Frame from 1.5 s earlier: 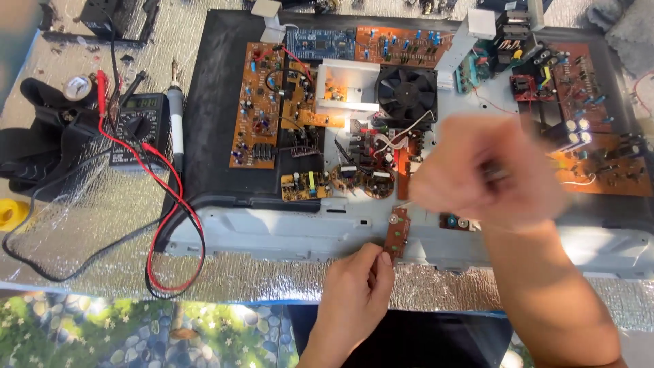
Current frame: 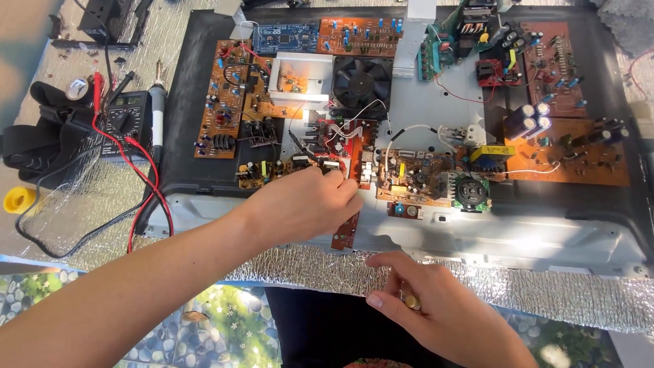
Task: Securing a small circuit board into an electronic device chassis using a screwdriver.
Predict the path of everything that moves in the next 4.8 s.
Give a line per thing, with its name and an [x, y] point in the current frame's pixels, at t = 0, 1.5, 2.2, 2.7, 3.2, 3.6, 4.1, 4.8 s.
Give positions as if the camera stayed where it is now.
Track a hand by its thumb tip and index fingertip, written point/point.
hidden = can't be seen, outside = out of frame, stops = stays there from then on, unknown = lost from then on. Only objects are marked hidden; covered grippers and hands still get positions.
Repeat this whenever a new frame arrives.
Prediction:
small brown circuit board: [345, 229] [366, 218] [355, 222] [350, 222] [343, 221] [336, 225] stops
clear-handled screwdriver with brass cap: [411, 302] [394, 250] [384, 271] [374, 262] [364, 234] [350, 198] [346, 196] [349, 180]
left hand: [339, 205]/[333, 206] [340, 219]/[337, 205] [345, 216]/[337, 206] [339, 211]/[333, 208] [331, 202]/[320, 200] [326, 198]/[341, 181] [332, 201]/[336, 195] [329, 204]/[336, 197]
right hand: [374, 296]/[367, 275] [371, 238]/[380, 249] [360, 252]/[373, 260] [358, 246]/[370, 252] [532, 178]/[502, 222] [373, 138]/[370, 180] [345, 147]/[347, 186] [325, 185]/[354, 167]

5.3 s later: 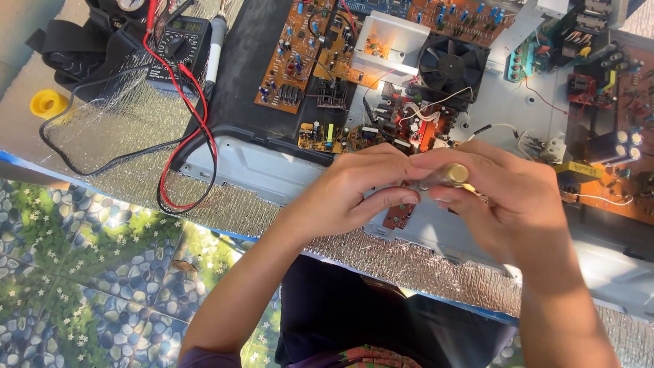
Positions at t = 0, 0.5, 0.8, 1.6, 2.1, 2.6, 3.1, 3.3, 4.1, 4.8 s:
small brown circuit board: [401, 212] [400, 214] [398, 214] [401, 208] [403, 212] [396, 203] [417, 227] [412, 221] [405, 208] [405, 234]
clear-handled screwdriver with brass cap: [441, 177] [441, 178] [443, 172] [432, 251] [437, 244] [411, 213] [461, 255] [454, 246] [434, 231] [441, 258]
left hand: [417, 199]/[425, 177] [426, 197]/[442, 168] [426, 200]/[426, 170] [398, 196]/[397, 187] [399, 202]/[398, 202] [390, 206]/[392, 206] [376, 199]/[376, 190] [386, 204]/[390, 197] [398, 191]/[403, 188] [401, 208]/[408, 204]
right hand: [434, 187]/[417, 167] [446, 190]/[448, 146] [433, 177]/[426, 159] [409, 245]/[405, 237] [409, 241]/[423, 213] [395, 221]/[407, 201] [427, 244]/[447, 228] [424, 240]/[434, 222] [414, 233]/[425, 203] [421, 250]/[423, 228]

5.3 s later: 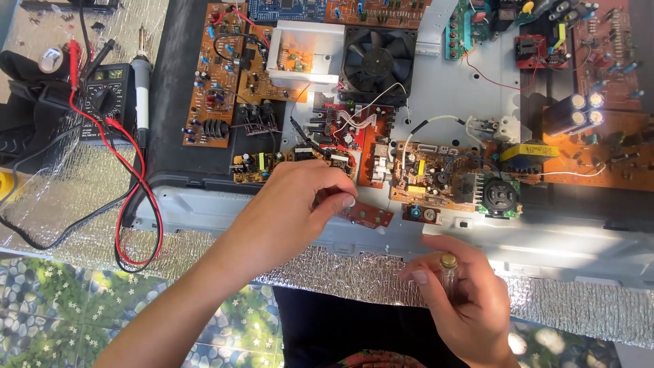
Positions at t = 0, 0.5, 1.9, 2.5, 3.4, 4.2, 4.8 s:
clear-handled screwdriver with brass cap: [449, 275] [384, 255] [392, 261] [392, 263] [380, 259] [383, 260] [455, 243]
left hand: [350, 196]/[354, 207] [348, 197]/[350, 199] [345, 202]/[352, 194] [345, 201]/[352, 198] [349, 191]/[351, 196] [351, 214]/[357, 196] [351, 217]/[355, 199]
right hand: [422, 272]/[429, 239] [367, 272]/[372, 221] [369, 270]/[389, 218] [369, 272]/[386, 220] [361, 271]/[378, 215] [363, 264]/[382, 212] [440, 261]/[431, 228]

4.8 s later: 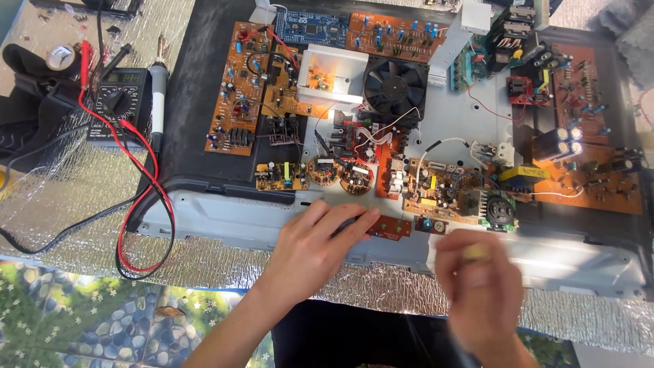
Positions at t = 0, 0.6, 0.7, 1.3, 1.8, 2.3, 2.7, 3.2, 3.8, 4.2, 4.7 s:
small brown circuit board: [387, 227] [384, 231] [384, 231] [383, 232] [382, 232] [384, 230] [382, 229] [382, 224] [381, 225] [382, 225] [360, 225]
clear-handled screwdriver with brass cap: [472, 255] [421, 189] [421, 189] [412, 183] [411, 184] [388, 192] [381, 205] [387, 209] [393, 208] [393, 215] [391, 217]
left hand: [369, 231]/[376, 213] [367, 239]/[367, 220] [367, 239]/[366, 221] [365, 237]/[365, 222] [367, 237]/[363, 223] [367, 236]/[363, 221] [366, 236]/[357, 216] [368, 233]/[357, 204] stops
right hand: [461, 270]/[448, 241] [435, 184]/[436, 170] [434, 182]/[435, 168] [415, 173]/[427, 160] [399, 179]/[420, 162] [397, 207]/[382, 167] [394, 211]/[397, 177] [444, 214]/[437, 213] [402, 227]/[444, 221] [458, 204]/[455, 219] [438, 234]/[413, 234]

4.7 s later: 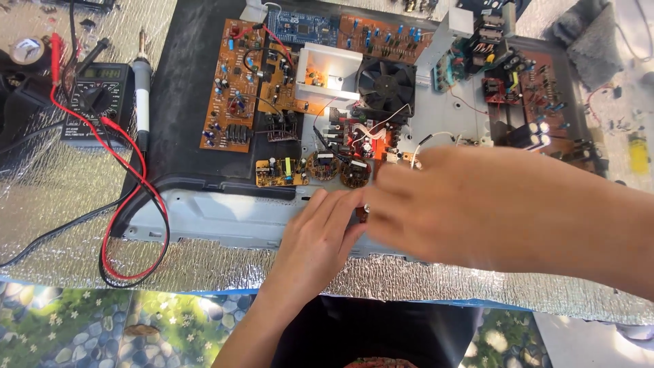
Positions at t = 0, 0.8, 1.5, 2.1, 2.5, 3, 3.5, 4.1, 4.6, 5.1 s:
small brown circuit board: [364, 215] [381, 216] [381, 215] [381, 214] [391, 219] [383, 217] [387, 221] [396, 220] [391, 218] [386, 216]
left hand: [369, 224]/[364, 191] [373, 225]/[366, 188] [368, 225]/[375, 205] [369, 225]/[372, 202] [371, 227]/[373, 210] [375, 226]/[375, 209] [379, 231]/[383, 208] [378, 228]/[380, 208] [366, 215]/[369, 210] [363, 216]/[363, 213]
right hand: [440, 217]/[416, 218] [453, 188]/[454, 203] [376, 226]/[384, 239] [456, 151]/[413, 200] [397, 166]/[413, 210] [436, 164]/[410, 219] [440, 144]/[423, 206] [396, 157]/[419, 201] [419, 184]/[405, 229] [400, 158]/[415, 208]

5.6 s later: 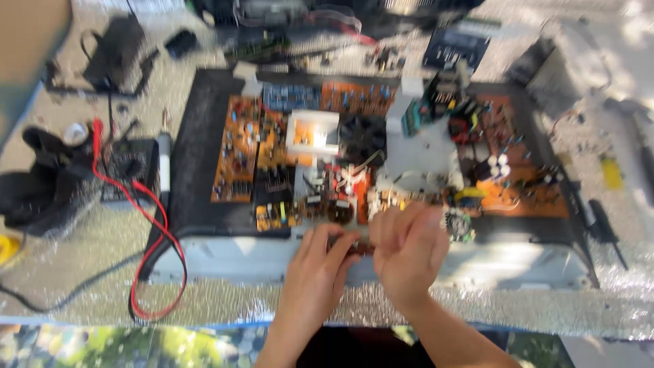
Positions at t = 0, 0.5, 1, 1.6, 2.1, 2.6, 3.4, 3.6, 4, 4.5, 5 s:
small silver screw: hidden [348, 237] hidden hidden hidden hidden hidden [360, 244] hidden hidden hidden
left hand: [356, 255]/[355, 236] [353, 251]/[352, 236] [353, 244]/[343, 227] [355, 248]/[348, 228] [357, 251]/[355, 234] [351, 255]/[353, 240] [358, 254]/[356, 237] stops
right hand: [429, 216]/[397, 247] [357, 186]/[376, 232] [328, 229]/[367, 241] [356, 198]/[373, 236] [411, 204]/[387, 244] [373, 239]/[378, 240] [399, 232]/[417, 255] [404, 235]/[410, 250] [396, 238]/[391, 250] [390, 236]/[392, 241] [402, 239]/[412, 259]

